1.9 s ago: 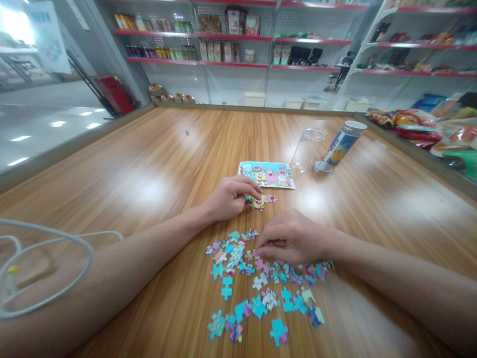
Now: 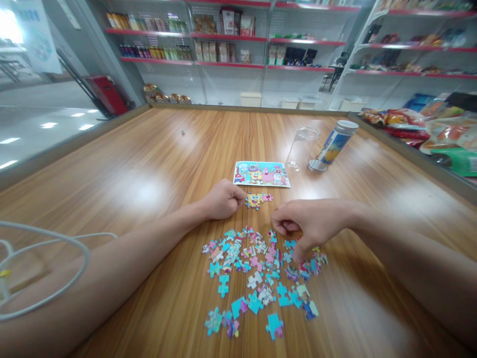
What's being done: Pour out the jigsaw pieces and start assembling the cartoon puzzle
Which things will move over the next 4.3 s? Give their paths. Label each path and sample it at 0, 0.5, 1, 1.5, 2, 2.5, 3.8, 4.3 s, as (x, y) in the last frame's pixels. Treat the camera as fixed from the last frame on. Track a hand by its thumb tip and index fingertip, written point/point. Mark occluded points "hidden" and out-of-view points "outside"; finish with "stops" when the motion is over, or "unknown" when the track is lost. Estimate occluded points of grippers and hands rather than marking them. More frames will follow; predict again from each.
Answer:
right hand: (295, 264)/(289, 237) (298, 274)/(288, 240) (289, 270)/(285, 238) (294, 273)/(286, 238) (282, 266)/(288, 237) (275, 256)/(289, 238) (261, 231)/(274, 233) (251, 273)/(249, 264)

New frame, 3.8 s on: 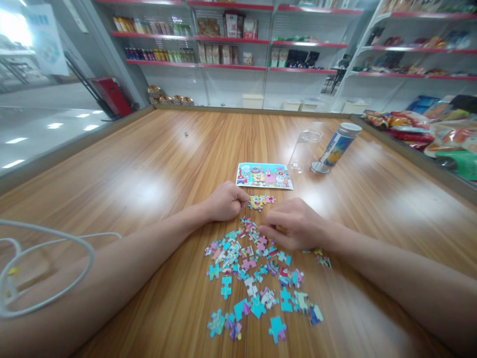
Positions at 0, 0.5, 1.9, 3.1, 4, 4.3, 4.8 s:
right hand: (264, 233)/(277, 235) (254, 275)/(251, 266) (253, 262)/(245, 255) (251, 263)/(256, 256) (255, 257)/(246, 247) (256, 256)/(249, 250) (253, 256)/(254, 253)

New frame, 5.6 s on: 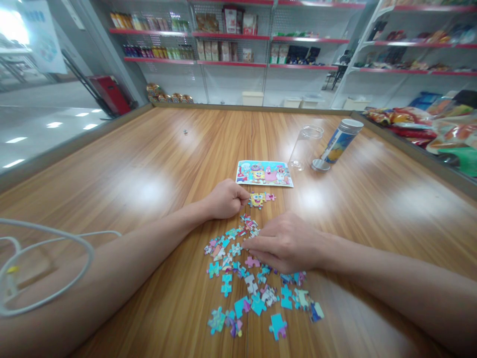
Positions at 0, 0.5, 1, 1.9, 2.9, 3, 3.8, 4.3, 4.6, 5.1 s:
right hand: (255, 255)/(250, 251) (256, 253)/(261, 254) (268, 263)/(255, 267) (265, 245)/(247, 243) (272, 226)/(264, 232) (272, 224)/(264, 231) (272, 229)/(263, 235) stops

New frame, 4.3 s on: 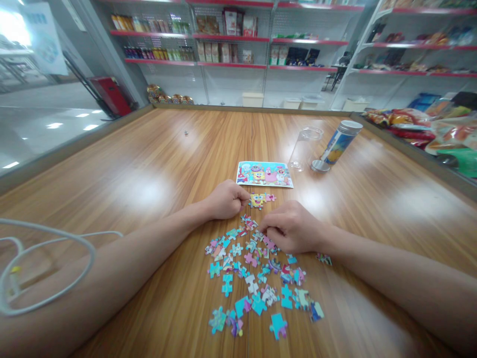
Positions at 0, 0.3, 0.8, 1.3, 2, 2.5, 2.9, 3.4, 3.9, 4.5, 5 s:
right hand: (272, 229)/(264, 235) (271, 228)/(263, 234) (272, 229)/(262, 235) (272, 229)/(263, 235) (272, 229)/(263, 235) (271, 228)/(253, 230) stops

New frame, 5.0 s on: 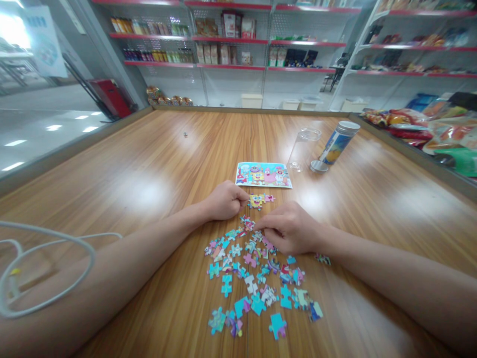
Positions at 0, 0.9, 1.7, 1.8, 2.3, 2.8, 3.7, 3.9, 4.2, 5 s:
right hand: (269, 229)/(254, 231) (277, 241)/(264, 251) (275, 237)/(266, 247) (274, 238)/(267, 248) (276, 236)/(266, 245) (275, 236)/(268, 244) (274, 225)/(258, 229) (272, 231)/(257, 236) (272, 233)/(254, 236) (274, 242)/(264, 241)

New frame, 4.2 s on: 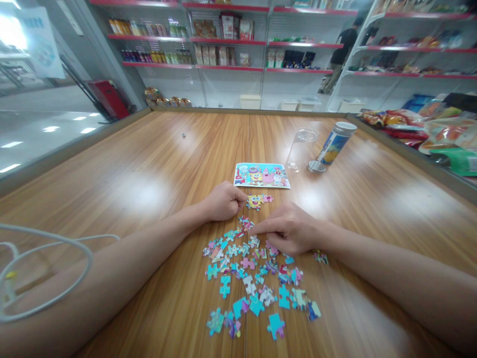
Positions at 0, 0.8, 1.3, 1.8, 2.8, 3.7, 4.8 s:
right hand: (270, 233)/(252, 237) (273, 242)/(262, 242) (273, 265)/(263, 247) (271, 236)/(277, 230) (292, 241)/(292, 231) (291, 229)/(268, 233) (276, 239)/(274, 233)

